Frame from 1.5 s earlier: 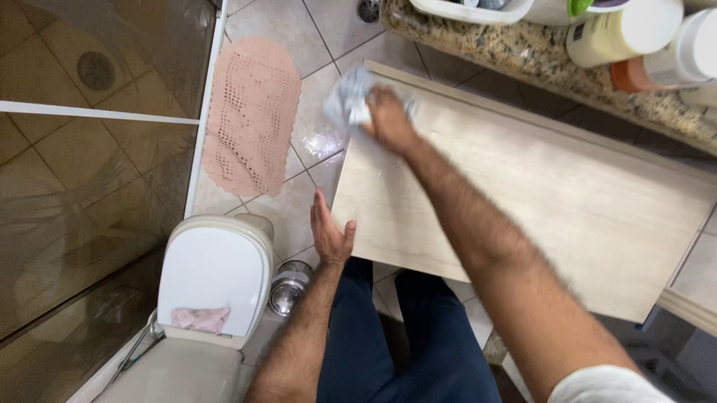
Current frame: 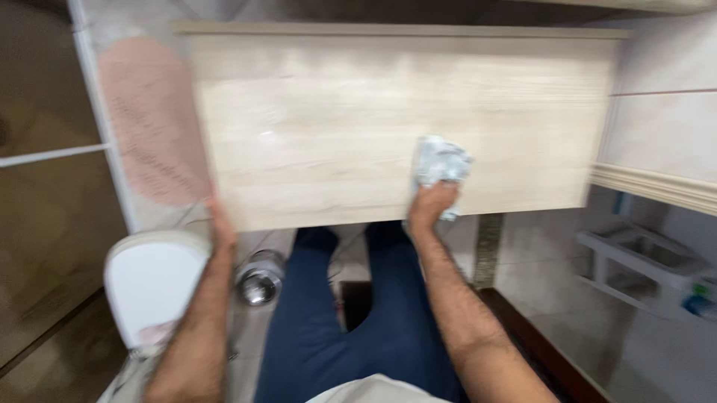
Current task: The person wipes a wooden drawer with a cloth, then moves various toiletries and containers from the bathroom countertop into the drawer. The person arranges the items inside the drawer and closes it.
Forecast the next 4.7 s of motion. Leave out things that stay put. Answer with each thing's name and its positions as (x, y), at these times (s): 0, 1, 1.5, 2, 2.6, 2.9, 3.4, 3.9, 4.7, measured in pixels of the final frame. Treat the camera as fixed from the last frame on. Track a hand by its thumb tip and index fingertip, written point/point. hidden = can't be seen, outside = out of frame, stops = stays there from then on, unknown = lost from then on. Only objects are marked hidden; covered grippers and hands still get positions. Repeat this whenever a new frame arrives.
white-grey cleaning cloth: (441, 168) (477, 186) (611, 110) (589, 45) (242, 26) (169, 42) (251, 161) (428, 49) (365, 66)
left hand: (208, 199)/(211, 185) (297, 216)/(249, 191) (457, 225)/(452, 179) (452, 221)/(443, 175) (231, 215)/(190, 207) (218, 217)/(194, 209) (200, 233)/(194, 208) (240, 203)/(212, 188) (247, 203)/(213, 192)
right hand: (427, 181)/(438, 178) (480, 208)/(490, 196) (597, 124)/(621, 116) (610, 23)/(606, 17) (234, 48)/(231, 20) (176, 78)/(159, 47) (273, 178)/(246, 165) (421, 63)/(426, 45) (336, 92)/(362, 66)

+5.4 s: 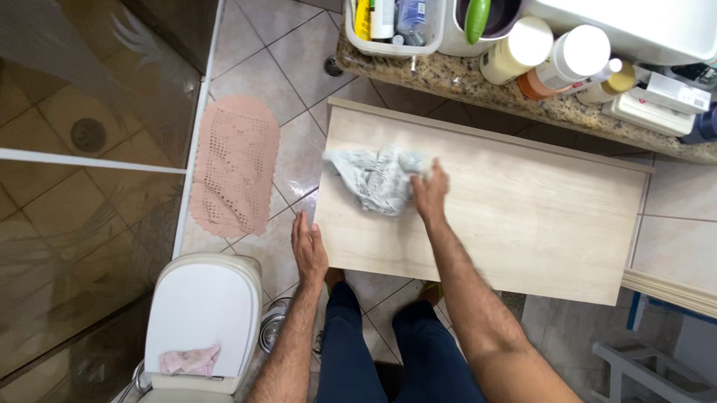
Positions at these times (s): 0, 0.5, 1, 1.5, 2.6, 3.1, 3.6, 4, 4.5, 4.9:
white-grey cleaning cloth: (378, 179) (388, 174) (377, 151) (336, 202) (331, 230) (527, 280) (635, 235) (575, 186) (355, 120) (350, 117)
left hand: (317, 226)/(303, 211) (324, 228)/(301, 214) (321, 224)/(297, 209) (301, 231)/(290, 210) (285, 224)/(306, 213) (325, 217)/(304, 205) (360, 218)/(317, 210) (368, 220)/(323, 205) (350, 221)/(309, 204) (345, 225)/(308, 208)
right hand: (412, 175)/(429, 160) (366, 186)/(370, 156) (356, 158)/(376, 129) (330, 221)/(330, 189) (308, 256)/(321, 222) (518, 288)/(534, 268) (629, 234)/(656, 225) (563, 177)/(592, 174) (332, 136)/(349, 102) (344, 143)/(338, 106)

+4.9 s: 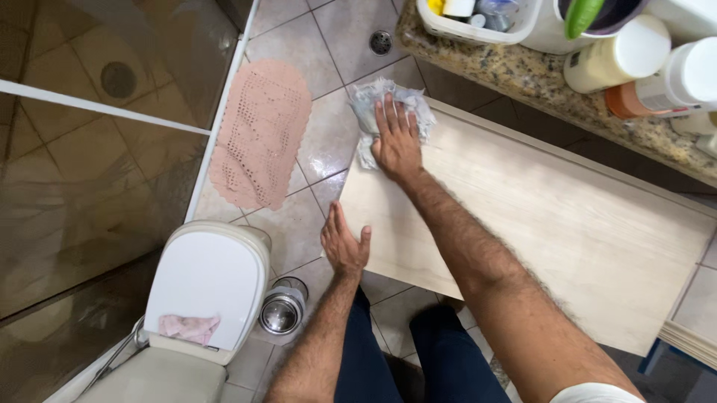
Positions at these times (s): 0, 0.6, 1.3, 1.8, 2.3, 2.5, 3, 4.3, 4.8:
white-grey cleaning cloth: (390, 116) (482, 161) (342, 231) (536, 303) (663, 342) (707, 293) (697, 241) (397, 266) (561, 369)
left hand: (369, 227)/(333, 203) (352, 225)/(329, 201) (328, 297)/(315, 277) (461, 299)/(438, 265) (530, 319)/(522, 279) (528, 314)/(522, 275) (522, 304)/(512, 266) (356, 254)/(356, 234) (529, 365)/(495, 326)
right hand: (380, 142)/(381, 103) (458, 167)/(486, 144) (335, 261)/(328, 232) (516, 326)/(527, 297) (637, 335)/(672, 327) (682, 283)/outside (683, 222)/outside (438, 235)/(399, 239) (590, 381)/(583, 358)

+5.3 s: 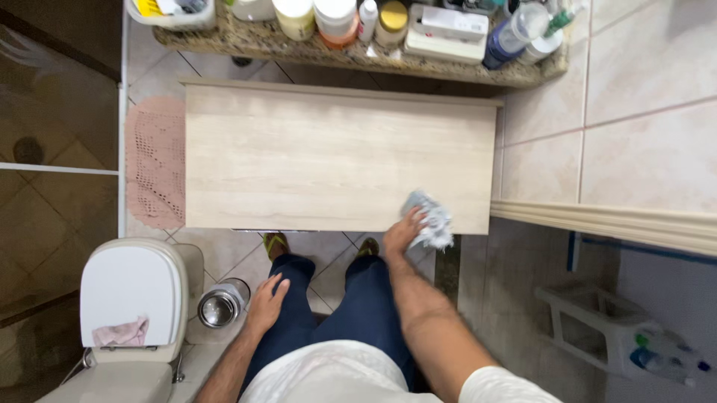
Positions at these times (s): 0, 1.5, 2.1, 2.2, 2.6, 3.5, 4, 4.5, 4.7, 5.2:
white-grey cleaning cloth: (428, 221) (292, 229) (414, 185) (411, 176) (336, 154) (285, 189) (251, 172) (271, 182) (285, 196) (307, 218)
clear plastic tub of toiletries: (170, 10) (170, 10) (170, 10) (170, 10) (170, 10) (113, 44) (157, 179) (164, 169) stops
left hand: (285, 282)/(278, 274) (284, 207)/(284, 197) (347, 188)/(351, 191) (304, 172)/(318, 183) (118, 75)/(133, 88) (112, 94)/(115, 90) (152, 215)/(155, 211) (137, 211)/(120, 212) (122, 126)/(116, 118) outside
right hand: (398, 224)/(411, 216) (302, 221)/(300, 211) (430, 177)/(415, 171) (426, 168)/(413, 160) (346, 144)/(341, 135) (293, 179)/(300, 168) (256, 160)/(260, 157) (277, 173)/(282, 166) (293, 186)/(297, 176) (317, 209)/(321, 202)

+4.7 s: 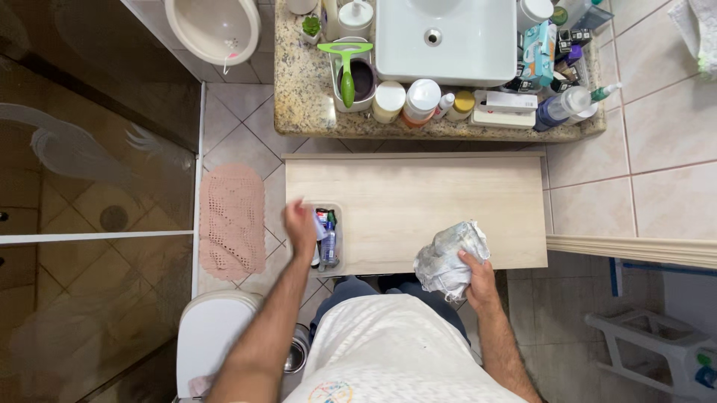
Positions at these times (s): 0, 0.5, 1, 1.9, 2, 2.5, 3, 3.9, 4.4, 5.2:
white-grey cleaning cloth: (450, 260) (466, 277) (450, 256) (437, 271) (436, 267) (452, 270) (449, 270) (384, 263) (343, 259) (444, 279)
green squeegee: (346, 64) (343, 54) (334, 150) (342, 200) stops
dark purple cup: (357, 81) (357, 81) (357, 81) (357, 81) (357, 81) (360, 80) (353, 72) (303, 227) (302, 226) (362, 230)
left hand: (309, 207)/(301, 201) (360, 81)/(341, 78) (312, 165)/(312, 149) (336, 149)/(334, 144) (338, 114)/(321, 114) (357, 75)/(347, 57) (342, 57)/(336, 57) (297, 225)/(300, 229) (295, 223)/(298, 227) (363, 213)/(361, 212)
right hand: (461, 252)/(457, 242) (478, 269)/(472, 262) (460, 248)/(456, 239) (448, 265)/(442, 260) (446, 261)/(441, 256) (461, 266)/(455, 261) (461, 264)/(458, 257) (383, 258)/(380, 256) (340, 251)/(336, 245) (456, 272)/(451, 268)

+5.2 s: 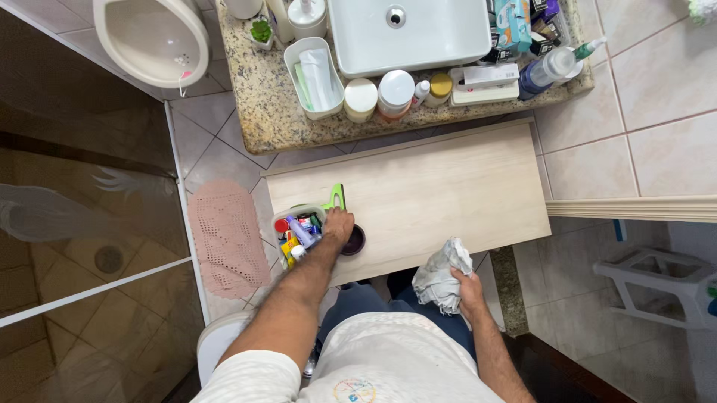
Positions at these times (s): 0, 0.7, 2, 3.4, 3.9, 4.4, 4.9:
white-grey cleaning cloth: (441, 276) (441, 270) (511, 237) (453, 191) (476, 174) (473, 234) (502, 233)
white oblong plastic container: (314, 77) (300, 96) (388, 247) stops
pale yellow jar with white lid: (360, 98) (360, 98) (360, 98) (450, 224) (453, 206) (384, 182) (372, 179)
left hand: (348, 221)/(346, 220) (293, 130)/(302, 135) (394, 194)/(357, 179) (464, 245)/(450, 208) (486, 216)/(452, 198) (403, 187)/(376, 173) (388, 184)/(355, 159)
right hand: (452, 268)/(447, 263) (452, 263)/(446, 256) (523, 225)/(509, 223) (453, 191)/(441, 180) (482, 186)/(461, 189) (484, 221)/(471, 225) (522, 217)/(505, 213)

